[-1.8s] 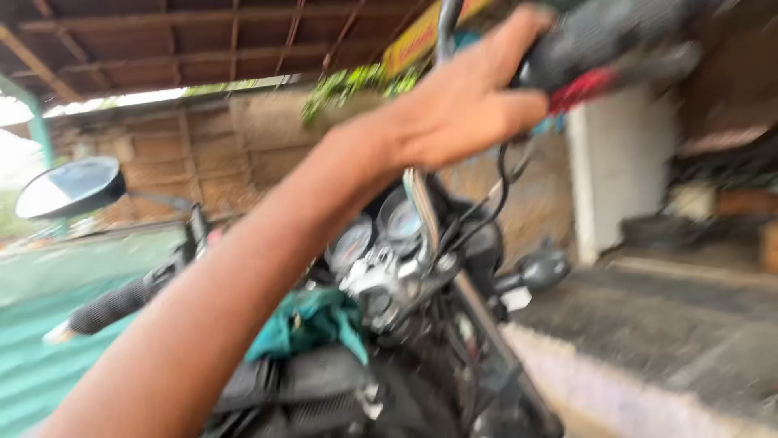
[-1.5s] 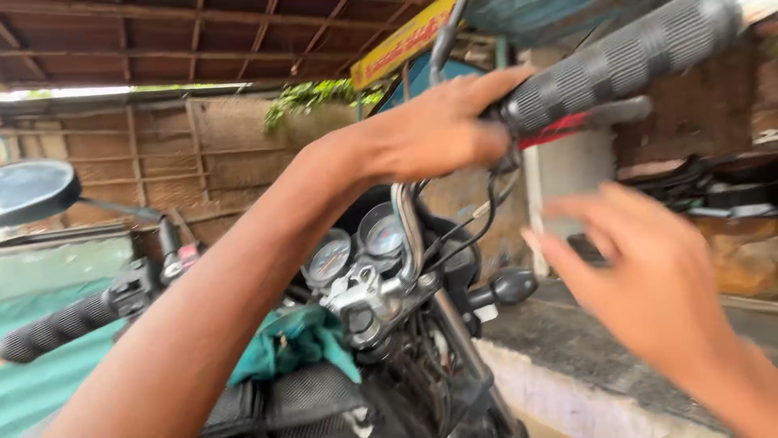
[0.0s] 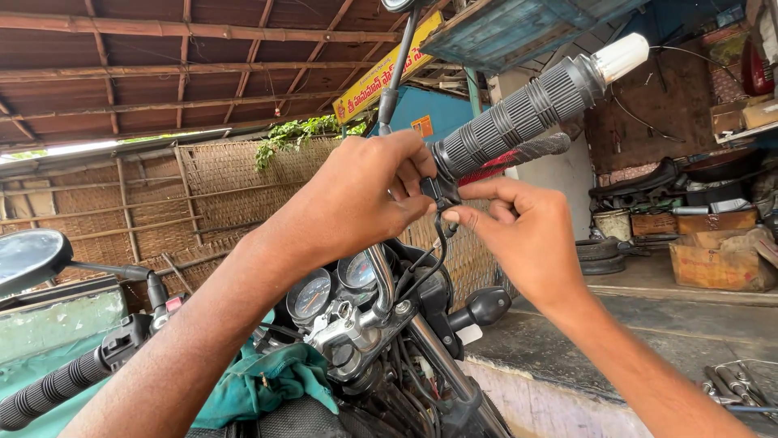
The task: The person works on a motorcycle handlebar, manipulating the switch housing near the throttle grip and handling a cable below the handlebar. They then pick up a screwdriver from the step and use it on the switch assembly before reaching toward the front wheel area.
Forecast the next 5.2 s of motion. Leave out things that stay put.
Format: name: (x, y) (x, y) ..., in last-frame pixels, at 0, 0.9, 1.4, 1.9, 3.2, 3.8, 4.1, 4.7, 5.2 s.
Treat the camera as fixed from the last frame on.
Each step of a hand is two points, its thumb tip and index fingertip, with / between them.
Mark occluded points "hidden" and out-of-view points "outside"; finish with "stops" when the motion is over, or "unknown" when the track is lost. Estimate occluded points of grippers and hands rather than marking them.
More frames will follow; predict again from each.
small black switch with cable: (442, 195) (445, 196) (449, 192) (455, 192) (457, 183) (467, 188) (472, 194) (472, 189) (475, 183)
left hand: (428, 204)/(425, 166) (434, 209)/(439, 123) (437, 201)/(444, 121) (444, 198)/(450, 123) (448, 186)/(443, 117) (458, 176)/(448, 167) (469, 180)/(454, 175) (469, 167)/(458, 169) (472, 166)/(456, 164)
right hand: (453, 217)/(458, 195) (441, 228)/(434, 227) (440, 219)/(423, 222) (445, 217)/(444, 208) (447, 227)/(454, 209) (462, 210)/(451, 215) (452, 207)/(451, 195) (458, 209)/(452, 192) (474, 192)/(486, 192)

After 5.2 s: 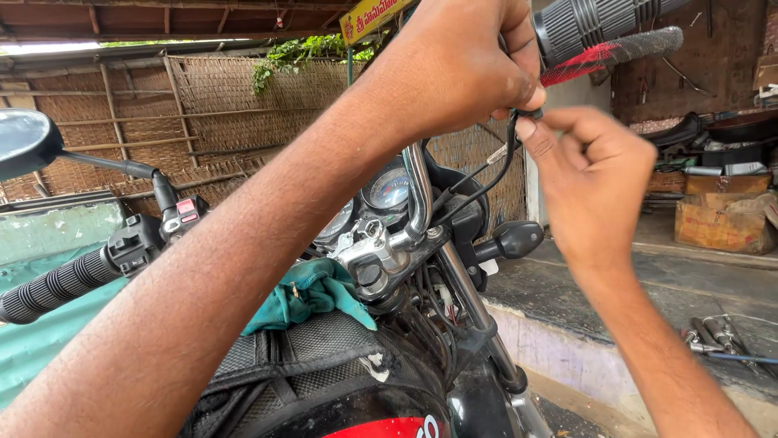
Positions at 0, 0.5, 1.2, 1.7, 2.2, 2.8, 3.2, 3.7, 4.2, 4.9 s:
small black switch with cable: (529, 113) (523, 99) (516, 110) (516, 107) (514, 108) (528, 114) (522, 110) (514, 109) (516, 101) (513, 109)
left hand: (533, 90)/(514, 85) (498, 125)/(487, 126) (515, 130)/(513, 65) (484, 67)/(501, 64) unknown
right hand: (523, 125)/(536, 128) (538, 115)/(546, 92) (535, 121)/(545, 105) (521, 130)/(540, 103) (524, 130)/(540, 96) (526, 126)/(541, 107) (534, 129)/(546, 109) (529, 127)/(540, 108) (529, 124)/(543, 98) (525, 128)/(536, 101)

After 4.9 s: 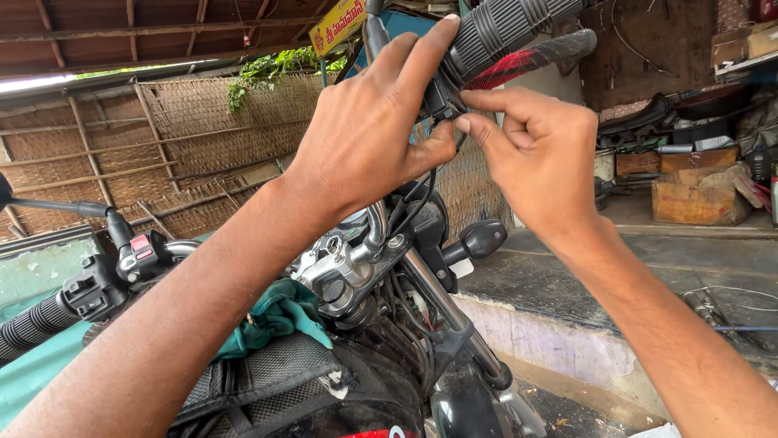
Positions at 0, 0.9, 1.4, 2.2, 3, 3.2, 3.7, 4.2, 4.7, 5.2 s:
small black switch with cable: (446, 105) (438, 102) (436, 106) (500, 156) (549, 187) (545, 196) (549, 233) (544, 225) (538, 205) (478, 142)
left hand: (454, 128)/(445, 13) (437, 127)/(444, 20) (418, 121)/(421, 55) (496, 129)/(494, 119) (565, 218)/(492, 212) (544, 219)/(507, 192) (506, 227)/(519, 203) (518, 231)/(516, 210) (522, 216)/(510, 199) (489, 166)/(471, 127)
right hand: (462, 122)/(468, 95) (457, 116)/(460, 89) (450, 131)/(461, 109) (492, 170)/(506, 170) (544, 200)/(538, 197) (550, 205)/(529, 174) (567, 237)/(551, 212) (571, 223)/(546, 209) (564, 196)/(534, 190) (502, 136)/(474, 154)

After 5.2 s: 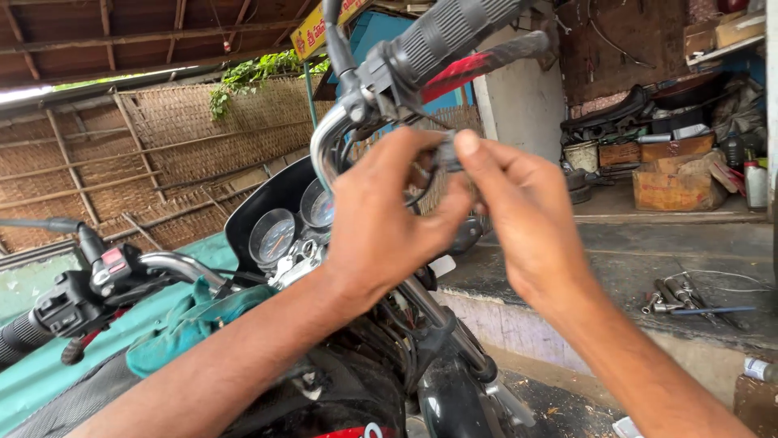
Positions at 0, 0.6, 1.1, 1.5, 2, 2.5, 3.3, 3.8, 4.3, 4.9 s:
small black switch with cable: (447, 153) (390, 141) (386, 132) (377, 123) (377, 120) (383, 121) (453, 56) (459, 49) (471, 54) (447, 68)
left hand: (458, 177)/(439, 140) (381, 158)/(380, 135) (379, 134)/(368, 134) (363, 122)/(355, 118) (363, 119)/(355, 113) (368, 130)/(362, 108) (387, 87)/(363, 27) (420, 19)/outside unknown
right hand: (470, 147)/(445, 164) (406, 166)/(404, 153) (399, 151)/(403, 148) (385, 155)/(387, 151) (387, 143)/(406, 131) (406, 137)/(410, 123) (476, 74)/(474, 65) (467, 61)/(462, 33) (496, 75)/(480, 49) (474, 85)/(462, 63)

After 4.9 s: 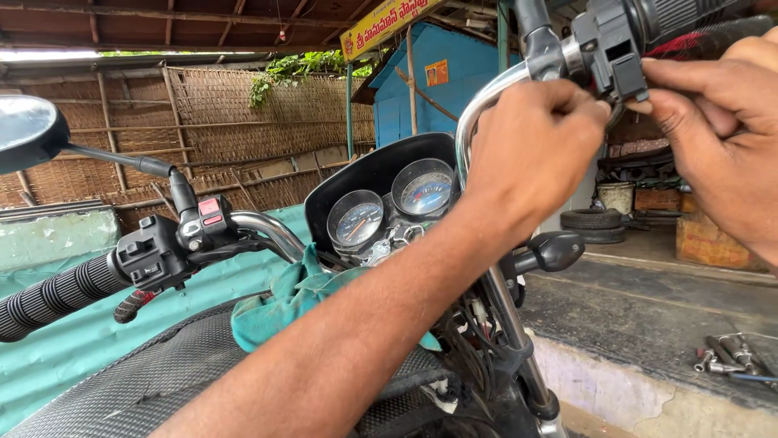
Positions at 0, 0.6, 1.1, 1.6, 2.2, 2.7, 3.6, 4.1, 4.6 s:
small black switch with cable: (628, 78) (612, 67) (598, 99) (600, 104) (623, 113) (636, 106) (533, 140) (551, 133) (543, 135)
left hand: (599, 102)/(593, 115) (570, 87)/(563, 18) (598, 139)/(608, 6) (598, 133)/(618, 7) (615, 136)/(651, 25) (607, 144)/(656, 25) (545, 152)/(540, 95) (544, 145)/(543, 92) (552, 143)/(549, 86)
right hand: (657, 99)/(651, 75) (636, 97)/(639, 84) (613, 134)/(627, 94) (615, 130)/(630, 100) (631, 246)/(628, 223) (640, 281)/(624, 257) (527, 174)/(490, 186) (552, 173)/(548, 180) (519, 176)/(518, 172)

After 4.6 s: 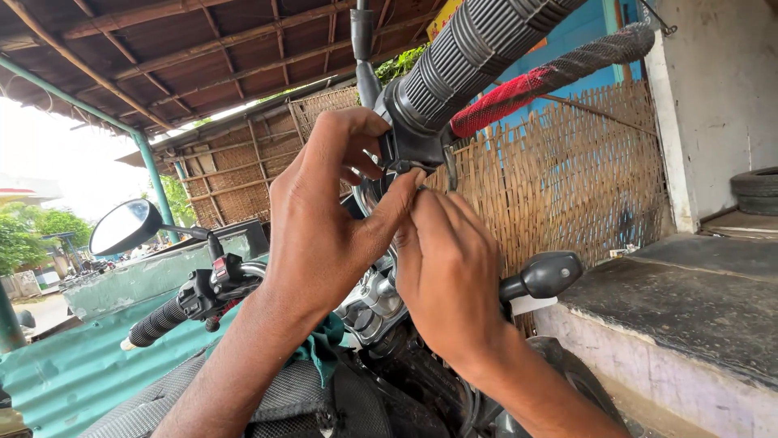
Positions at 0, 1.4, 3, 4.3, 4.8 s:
small black switch with cable: (411, 168) (426, 392) outside outside outside
left hand: (414, 178)/(376, 123) outside/(387, 413) outside outside outside
right hand: (404, 214)/(407, 209) (450, 378)/(425, 346) outside outside (486, 426)/(481, 416)

